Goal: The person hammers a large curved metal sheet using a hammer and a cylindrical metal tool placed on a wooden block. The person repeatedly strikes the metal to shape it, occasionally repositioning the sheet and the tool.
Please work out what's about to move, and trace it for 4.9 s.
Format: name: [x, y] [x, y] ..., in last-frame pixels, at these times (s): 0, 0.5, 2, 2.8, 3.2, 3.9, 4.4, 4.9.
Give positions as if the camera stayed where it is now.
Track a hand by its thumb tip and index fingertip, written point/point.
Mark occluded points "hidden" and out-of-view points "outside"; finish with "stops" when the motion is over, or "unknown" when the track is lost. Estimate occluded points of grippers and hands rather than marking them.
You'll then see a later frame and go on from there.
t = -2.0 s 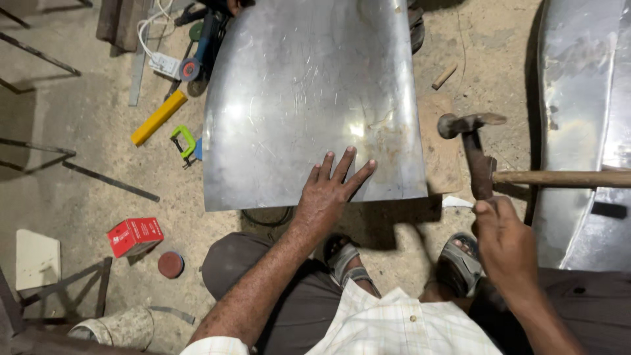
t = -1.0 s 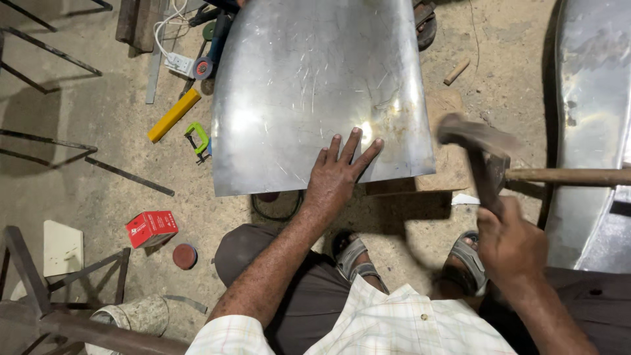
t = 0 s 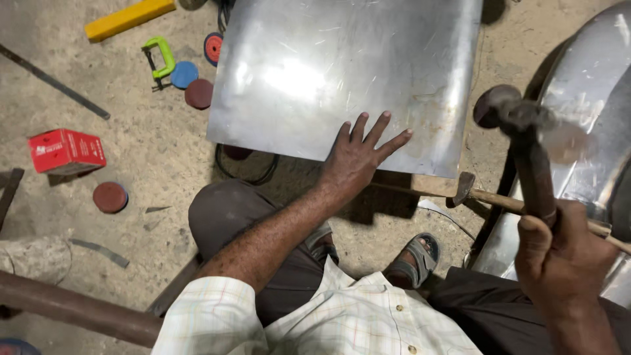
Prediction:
wooden-handled metalworking hammer with round face: [530, 163] [459, 162] [460, 164] [450, 169] [482, 177] [538, 235] [453, 183] [538, 181]
large curved metal sheet with rounded tip: [350, 41] [356, 36] [365, 20] [368, 15] [368, 22] [363, 28] [363, 22] [357, 22]
left hand: [360, 149]/[407, 131] [349, 150]/[396, 132] [349, 134]/[391, 111] [347, 138]/[378, 106] [338, 134]/[373, 105] [333, 129]/[364, 101] stops
right hand: [514, 203]/[528, 207] [495, 207]/[516, 212] [488, 212]/[510, 217] [471, 218]/[489, 222] [491, 230]/[477, 240] [492, 247]/[484, 242] [460, 232]/[451, 242] [500, 227]/[481, 233]

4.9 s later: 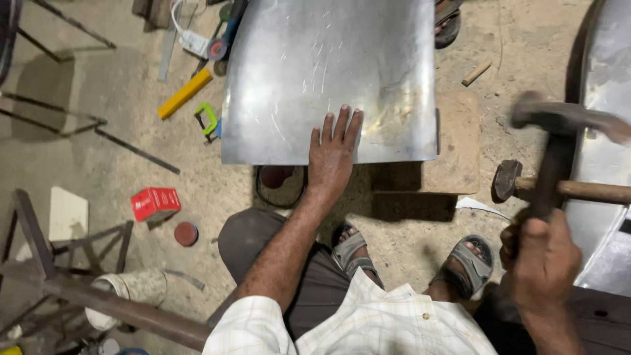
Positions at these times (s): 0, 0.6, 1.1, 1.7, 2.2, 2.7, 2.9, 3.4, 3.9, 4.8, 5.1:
wooden-handled metalworking hammer with round face: [556, 153] [518, 136] [591, 165] [493, 121] [510, 195] [468, 152] [493, 180] [475, 165] [549, 175] [475, 143] [451, 152]
large curved metal sheet with rounded tip: [332, 47] [329, 47] [329, 52] [327, 46] [328, 47] [335, 42] [332, 46] [332, 42] [333, 53] [330, 56] [330, 72]
left hand: [336, 148]/[357, 113] [343, 144]/[362, 105] [337, 151]/[369, 122] [347, 149]/[384, 126] [336, 146]/[374, 125] [347, 134]/[384, 112] [340, 137]/[378, 114] [336, 138]/[373, 115] [330, 141]/[369, 116] [330, 159]/[367, 140] [326, 170]/[366, 150]
right hand: [517, 212]/[506, 222] [517, 201]/[510, 205] [533, 210]/[519, 207] [518, 198]/[542, 210] [497, 221]/[516, 228] [494, 209]/[517, 219] [490, 212]/[513, 218] [489, 213]/[494, 223] [506, 218]/[504, 224] [489, 197]/[477, 208] [474, 201]/[473, 205]

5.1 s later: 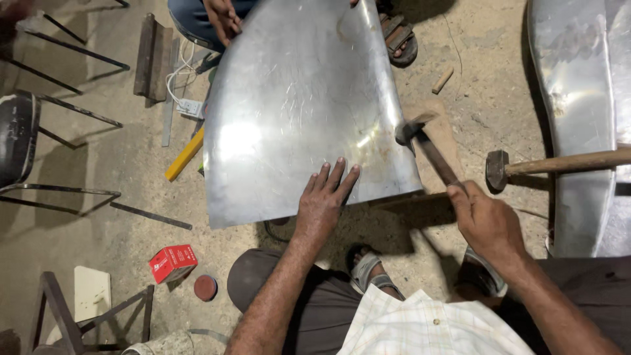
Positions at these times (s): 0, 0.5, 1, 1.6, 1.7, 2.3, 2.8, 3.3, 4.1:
wooden-handled metalworking hammer with round face: [432, 155] [439, 161] [449, 165] [456, 207] [468, 202] [454, 155] [476, 163] [450, 139] [464, 127]
large curved metal sheet with rounded tip: [312, 108] [313, 126] [323, 122] [321, 169] [328, 170] [315, 158] [314, 154] [312, 152] [308, 145]
left hand: [326, 195]/[357, 169] [348, 228]/[366, 194] [244, 166]/[221, 162] [232, 207]/[207, 196] [235, 213]/[211, 204] [237, 226]/[217, 224] [236, 226]/[214, 222] [233, 221]/[214, 221] [222, 219]/[214, 217]
right hand: [463, 194]/[466, 199] [461, 206]/[475, 213] [451, 211]/[461, 215] [444, 248]/[454, 254] [462, 244]/[466, 253] [482, 201]/[494, 205] [477, 186]/[501, 190] [493, 175]/[517, 178] [491, 178]/[514, 180]

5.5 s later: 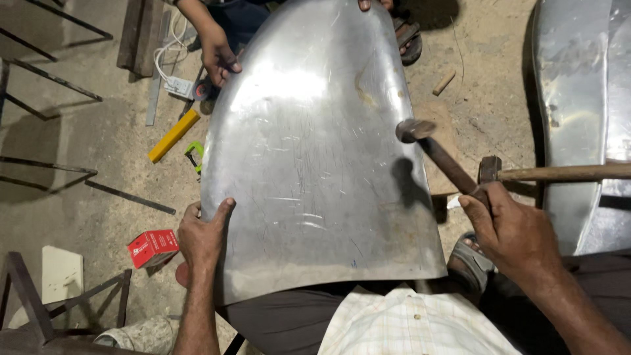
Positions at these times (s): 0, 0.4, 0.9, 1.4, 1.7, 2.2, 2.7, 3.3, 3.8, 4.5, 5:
wooden-handled metalworking hammer with round face: [441, 159] [436, 168] [448, 152] [493, 160] [488, 143] [444, 157] [460, 138] [436, 156] [461, 146] [442, 149] [514, 183]
left hand: [231, 202]/[208, 207] [230, 199]/[199, 192] [241, 205]/[207, 191] [239, 210]/[201, 198] [240, 208]/[204, 195] [243, 208]/[210, 192] [244, 215]/[211, 196] [236, 216]/[202, 200] [235, 216]/[204, 203] [232, 209]/[204, 196] [230, 206]/[210, 193]
right hand: [464, 200]/[478, 206] [453, 203]/[462, 213] [474, 195]/[488, 206] [473, 190]/[496, 192] [483, 191]/[502, 199] [472, 197]/[494, 199] [482, 190]/[504, 196] [460, 195]/[480, 199] [469, 200]/[482, 203] [456, 203]/[468, 209] [487, 208]/[475, 212]

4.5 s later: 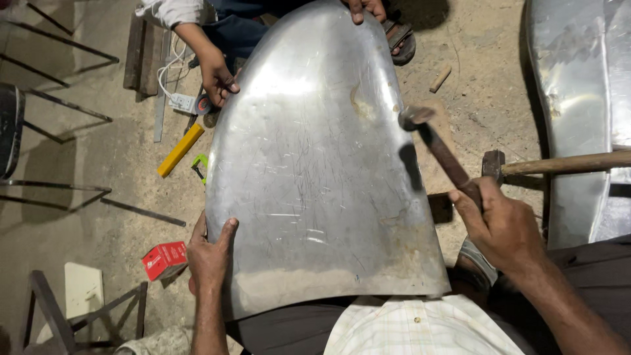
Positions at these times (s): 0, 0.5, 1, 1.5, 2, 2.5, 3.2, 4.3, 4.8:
wooden-handled metalworking hammer with round face: [440, 150] [514, 181] [445, 152] [509, 118] [534, 166] [456, 151] [442, 145] [437, 149] [463, 156]
large curved metal sheet with rounded tip: [319, 166] [316, 166] [323, 158] [316, 145] [313, 146] [307, 136] [300, 139] [312, 158] [314, 158]
left hand: [235, 221]/[209, 209] [233, 218]/[214, 206] [238, 211]/[226, 222] [233, 204]/[224, 216] [233, 203]/[219, 216] [230, 198]/[215, 210] [232, 207]/[211, 218] [233, 214]/[212, 221] [232, 218]/[212, 224]
right hand: [458, 204]/[471, 209] [487, 209]/[477, 212] [490, 190]/[486, 201] [511, 186]/[496, 200] [499, 208]/[489, 207] [488, 196]/[489, 210] [480, 196]/[489, 203] [462, 196]/[472, 203] [470, 199]/[480, 197]

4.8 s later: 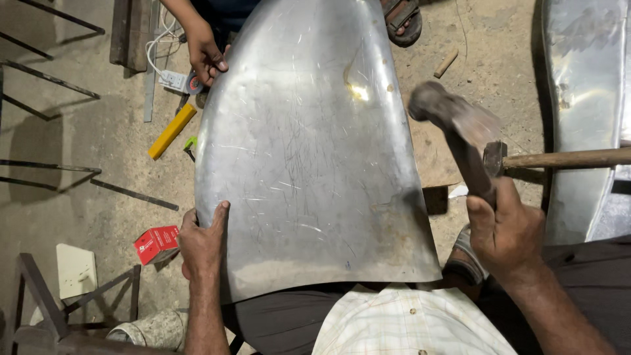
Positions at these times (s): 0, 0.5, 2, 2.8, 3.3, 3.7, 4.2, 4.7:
wooden-handled metalworking hammer with round face: [465, 148] [438, 153] [482, 158] [473, 135] [485, 156] [438, 166] [461, 164] [436, 152]
large curved metal sheet with rounded tip: [311, 144] [309, 149] [308, 150] [311, 142] [306, 138] [307, 139] [312, 133] [310, 117]
left hand: [226, 204]/[205, 209] [227, 209]/[203, 213] [226, 208]/[194, 199] [227, 199]/[204, 194] [225, 199]/[205, 200] [224, 199]/[203, 194] [226, 189]/[210, 200] [219, 173]/[202, 185]
right hand: [469, 193]/[480, 191] [465, 203]/[475, 212] [467, 203]/[471, 207] [475, 191]/[469, 203] [471, 201]/[484, 204] [465, 214]/[476, 217] [466, 210]/[475, 212] [453, 206]/[468, 218]

